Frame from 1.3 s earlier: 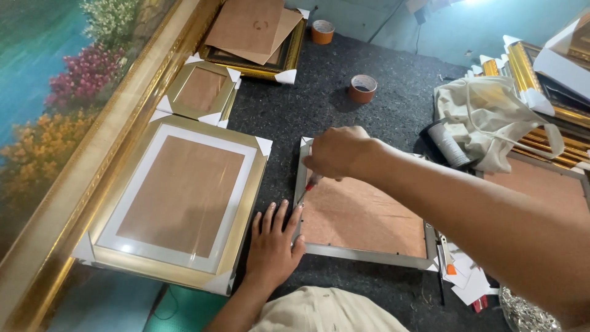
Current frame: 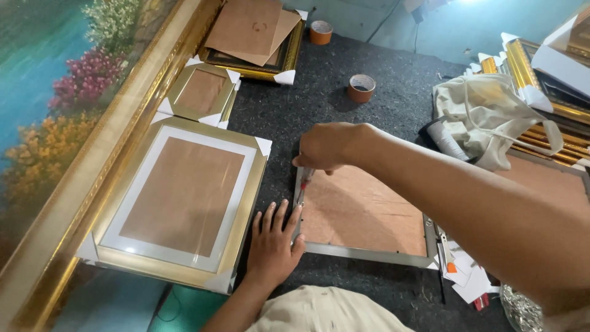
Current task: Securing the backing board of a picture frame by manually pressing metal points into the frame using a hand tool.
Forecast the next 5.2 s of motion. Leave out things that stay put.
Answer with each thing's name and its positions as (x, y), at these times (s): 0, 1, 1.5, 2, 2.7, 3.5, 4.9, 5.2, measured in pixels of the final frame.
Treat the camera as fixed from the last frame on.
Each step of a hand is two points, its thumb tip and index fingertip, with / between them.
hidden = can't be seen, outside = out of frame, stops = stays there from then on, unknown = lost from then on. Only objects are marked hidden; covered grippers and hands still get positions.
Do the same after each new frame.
right hand: (292, 162)/(326, 173) (307, 177)/(306, 173) (320, 173)/(306, 182) (326, 165)/(308, 178) (321, 166)/(306, 181) (298, 160)/(322, 168) (306, 154)/(337, 172) (323, 175)/(310, 189)

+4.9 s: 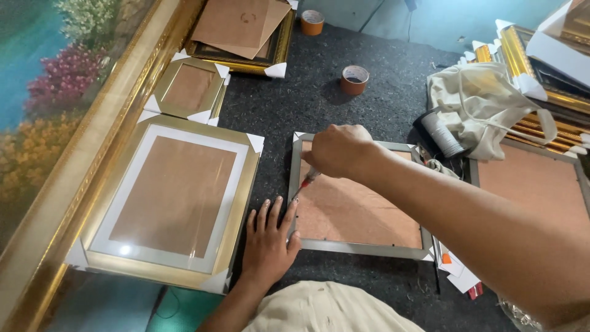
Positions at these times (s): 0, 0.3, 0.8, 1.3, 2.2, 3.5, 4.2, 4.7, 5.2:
screwdriver with red and clear handle: (305, 183) (301, 187) (303, 181) (302, 184) (300, 186) (299, 184) (297, 184) (296, 187) (311, 193)
right hand: (300, 152)/(332, 169) (318, 173)/(305, 187) (309, 176)/(295, 166) (294, 159)/(322, 168) (299, 174)/(301, 176) (303, 174)/(307, 176) (287, 162)/(300, 169) (298, 174)/(303, 183) (317, 197)/(337, 200)

